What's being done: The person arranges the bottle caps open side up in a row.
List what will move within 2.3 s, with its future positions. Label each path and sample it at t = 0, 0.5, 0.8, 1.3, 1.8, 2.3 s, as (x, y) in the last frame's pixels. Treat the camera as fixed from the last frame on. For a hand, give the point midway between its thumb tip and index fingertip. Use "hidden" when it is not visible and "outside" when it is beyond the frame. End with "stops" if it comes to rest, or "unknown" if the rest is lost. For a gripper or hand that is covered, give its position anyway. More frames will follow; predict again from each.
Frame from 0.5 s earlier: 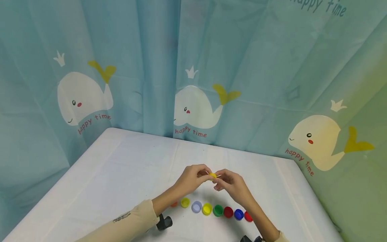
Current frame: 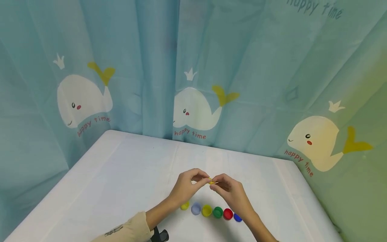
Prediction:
yellow bottle cap: (212, 182) (211, 184) (214, 184) (226, 195) (238, 198) (252, 204)
left hand: (209, 180) (209, 184) (211, 186) (220, 194) (227, 203) (224, 205)
right hand: (211, 186) (209, 184) (212, 186) (224, 197) (236, 199) (251, 207)

